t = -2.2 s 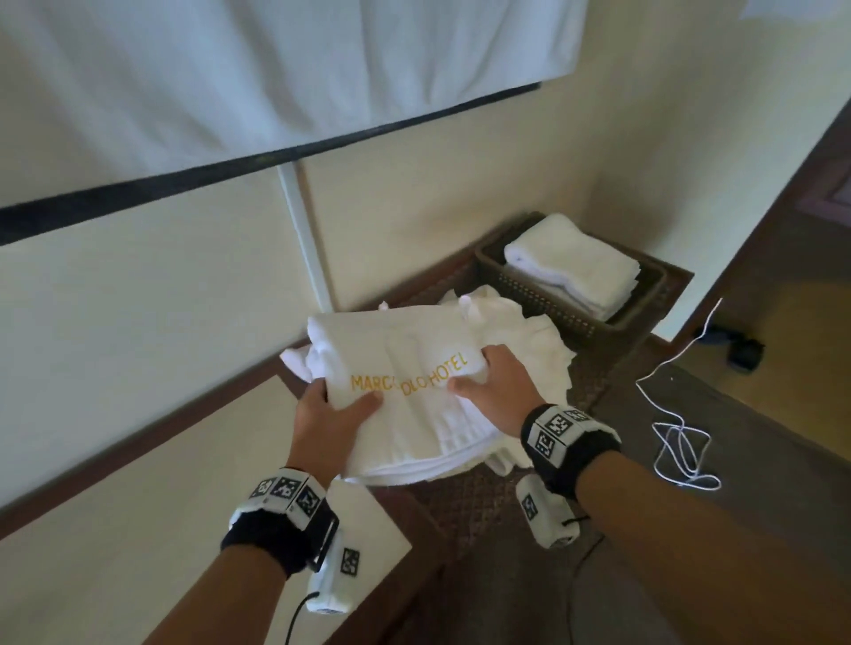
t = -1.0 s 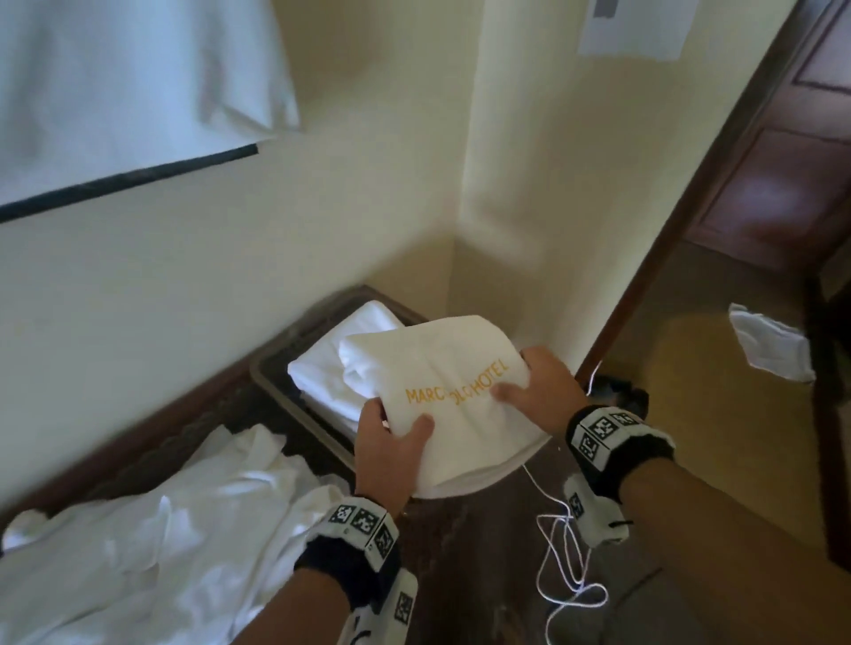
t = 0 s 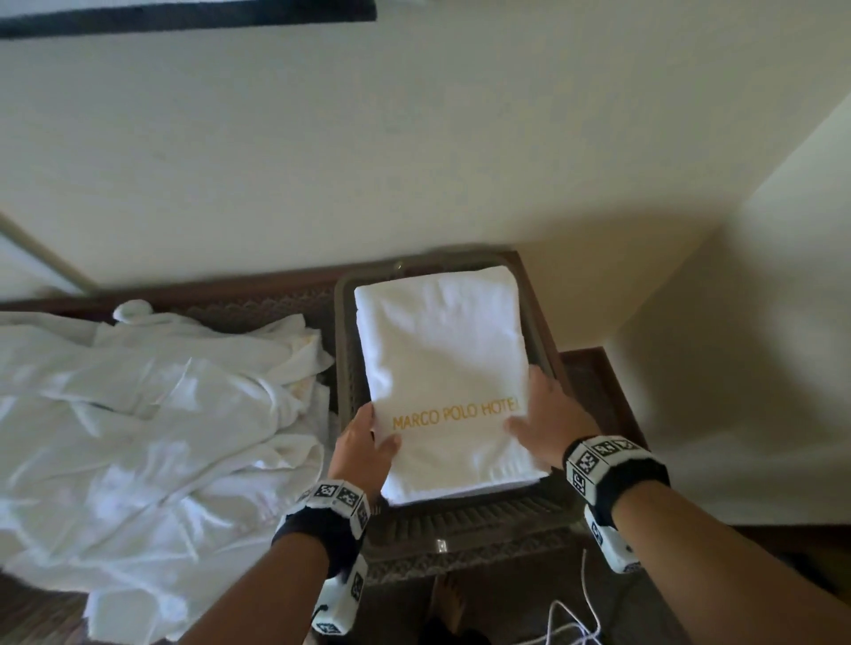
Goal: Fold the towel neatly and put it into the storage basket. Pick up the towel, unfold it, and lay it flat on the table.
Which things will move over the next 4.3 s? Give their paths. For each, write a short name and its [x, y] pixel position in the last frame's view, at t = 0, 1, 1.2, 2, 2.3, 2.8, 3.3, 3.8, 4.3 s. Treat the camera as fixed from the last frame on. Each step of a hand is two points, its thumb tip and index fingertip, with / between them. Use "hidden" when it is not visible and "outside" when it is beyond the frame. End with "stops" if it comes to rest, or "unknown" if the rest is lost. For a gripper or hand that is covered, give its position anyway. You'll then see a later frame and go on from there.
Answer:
folded white hotel towel: [447, 383] [389, 395] stops
white hotel towel with gold lettering: [153, 446] [88, 441] [67, 454] outside hidden hidden hidden hidden hidden
left hand: [396, 433]/[383, 411] [127, 403]/[134, 400] [137, 404]/[155, 374] outside unknown
right hand: [506, 419]/[520, 389] [238, 426]/[254, 438] [142, 435]/[176, 440] outside unknown

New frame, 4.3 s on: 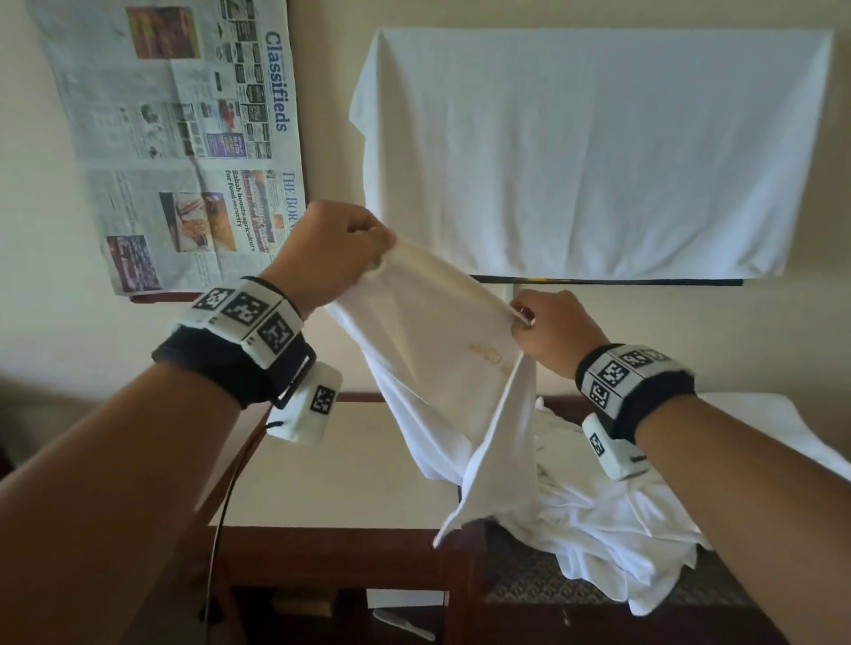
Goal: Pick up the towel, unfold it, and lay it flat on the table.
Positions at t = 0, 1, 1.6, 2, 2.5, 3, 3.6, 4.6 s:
white hotel towel with gold lettering: [459, 392] [559, 412] [650, 404] [618, 404] [607, 382] [713, 383] [641, 473] [529, 483]
left hand: [392, 234]/[386, 253] [534, 259]/[544, 249] [614, 268]/[612, 273] [593, 303]/[585, 313] [532, 201]/[520, 204] outside [665, 175]/[632, 210] [483, 296]/[505, 325]
right hand: [521, 324]/[517, 326] [577, 316]/[572, 329] [651, 273]/[662, 287] [646, 259]/[660, 270] [740, 234]/[715, 219] outside [751, 276]/[731, 284] [547, 314]/[546, 313]

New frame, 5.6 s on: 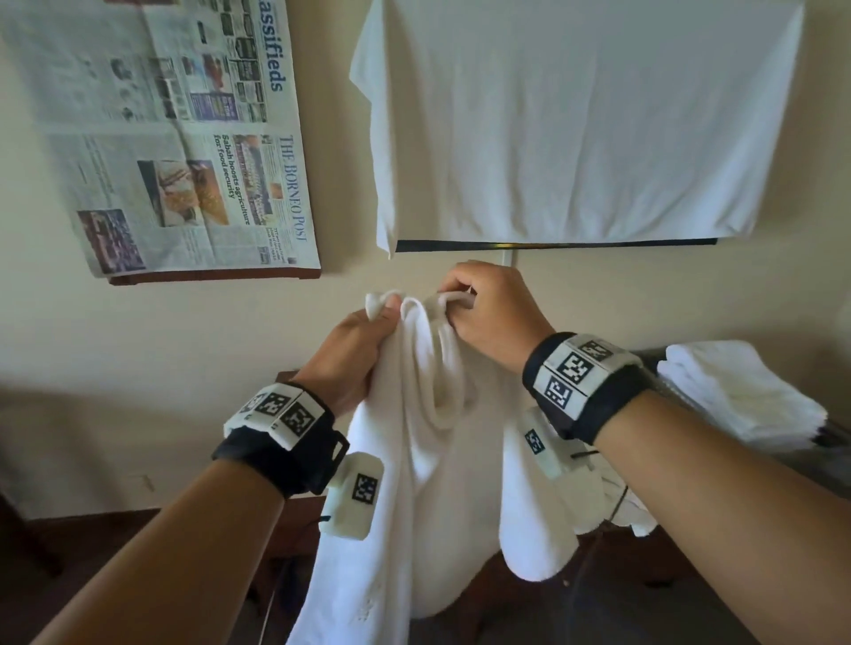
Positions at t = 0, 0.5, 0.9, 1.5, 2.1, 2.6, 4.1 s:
white hotel towel with gold lettering: [432, 472] [402, 502] [421, 467] [452, 430] [385, 298] [304, 290] [403, 473]
left hand: [396, 296]/[424, 323] [345, 300]/[363, 321] [410, 314]/[423, 344] [395, 283]/[405, 302] [336, 101]/[342, 122] [262, 85]/[293, 103] [279, 207]/[281, 218]
right hand: [450, 303]/[443, 306] [504, 429]/[515, 445] [435, 318]/[441, 333] [509, 360]/[514, 371] [368, 89]/[370, 91] [256, 69]/[261, 63] [563, 461]/[557, 456]

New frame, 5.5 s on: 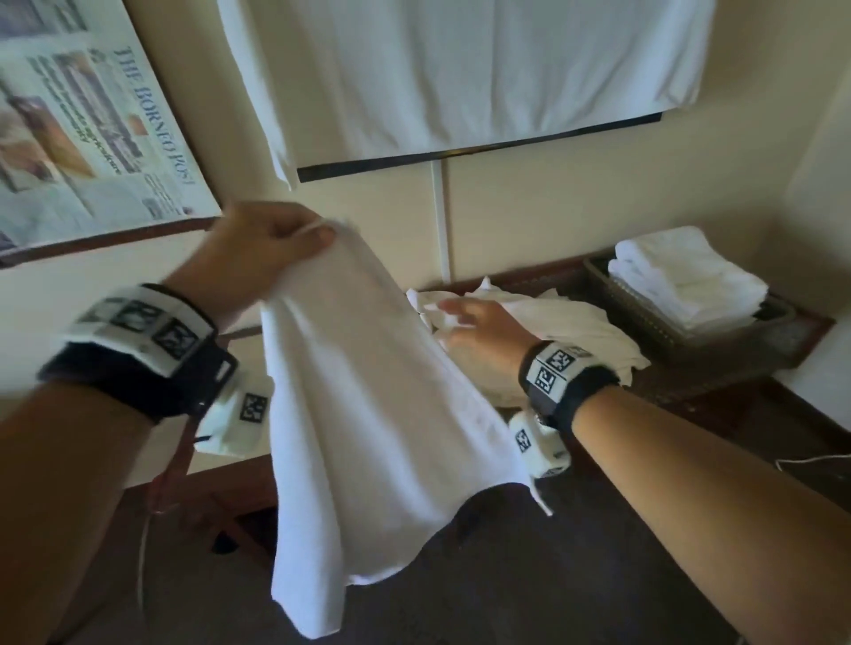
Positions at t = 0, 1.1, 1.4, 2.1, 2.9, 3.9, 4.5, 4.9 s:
white hotel towel with gold lettering: [372, 426] [395, 334] [379, 366] [276, 398] [252, 430] [262, 478] [258, 415] [303, 383]
left hand: [338, 230]/[338, 246] [352, 331]/[354, 360] [320, 259]/[302, 296] [192, 414]/[175, 435] [70, 457]/[59, 473] outside/[16, 478] [25, 388]/[56, 388] unknown
right hand: [444, 338]/[434, 310] [382, 72]/[367, 79] [381, 201]/[371, 197] [297, 177]/[292, 189] [341, 247]/[346, 256] [476, 337]/[483, 332] [453, 291]/[458, 288] [417, 256]/[424, 257]

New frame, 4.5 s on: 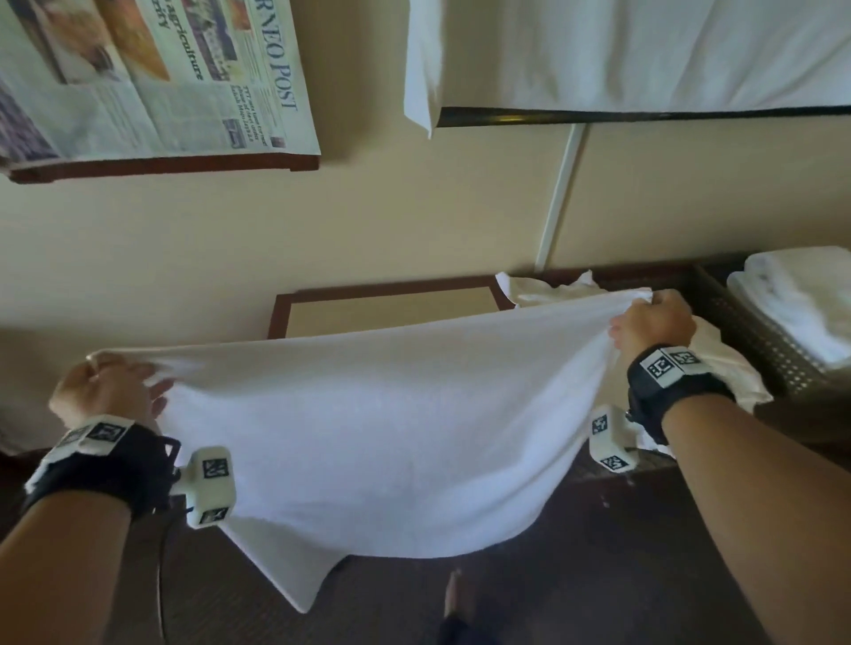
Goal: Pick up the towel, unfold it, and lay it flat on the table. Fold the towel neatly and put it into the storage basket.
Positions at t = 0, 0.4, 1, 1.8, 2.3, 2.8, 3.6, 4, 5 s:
white hotel towel with gold lettering: [386, 432] [393, 380] [396, 381] [393, 389] [395, 389] [391, 364] [369, 373] [369, 374] [384, 375]
right hand: [640, 305]/[639, 301] [548, 241]/[552, 244] [474, 332]/[477, 314] [504, 384]/[507, 358] [498, 414]/[504, 377] [491, 365]/[494, 342] [436, 354]/[443, 358] [475, 414]/[492, 399] [591, 440]/[598, 433]

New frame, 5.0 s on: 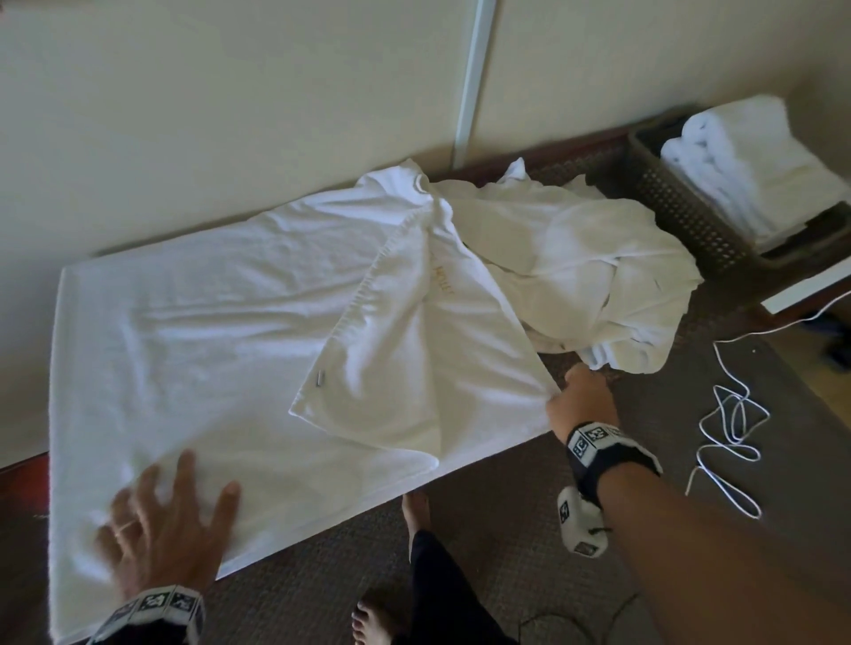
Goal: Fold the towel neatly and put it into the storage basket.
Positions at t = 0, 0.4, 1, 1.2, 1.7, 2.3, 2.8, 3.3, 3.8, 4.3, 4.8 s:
white hotel towel with gold lettering: [279, 379] [279, 378] [273, 385] [285, 382] [298, 387] [307, 374] [299, 379] [300, 390] [288, 329] [285, 326] [295, 384]
left hand: [235, 488]/[193, 461] [229, 493]/[185, 456] [228, 493]/[173, 460] [253, 539]/[202, 493] [180, 640]/[212, 546] [184, 599]/[175, 563] [135, 617]/[153, 567] [65, 584]/[105, 557] [26, 396]/[54, 395] [176, 418]/[151, 388] [200, 517]/[169, 500]
right hand: [560, 399]/[565, 387] [336, 430]/[346, 410] [536, 390]/[540, 403] [562, 441]/[573, 443] [489, 446]/[442, 402] [459, 462]/[445, 422] [522, 424]/[516, 411] [525, 360]/[515, 365] [451, 241]/[441, 247] [404, 313]/[404, 283] [439, 382]/[433, 354]

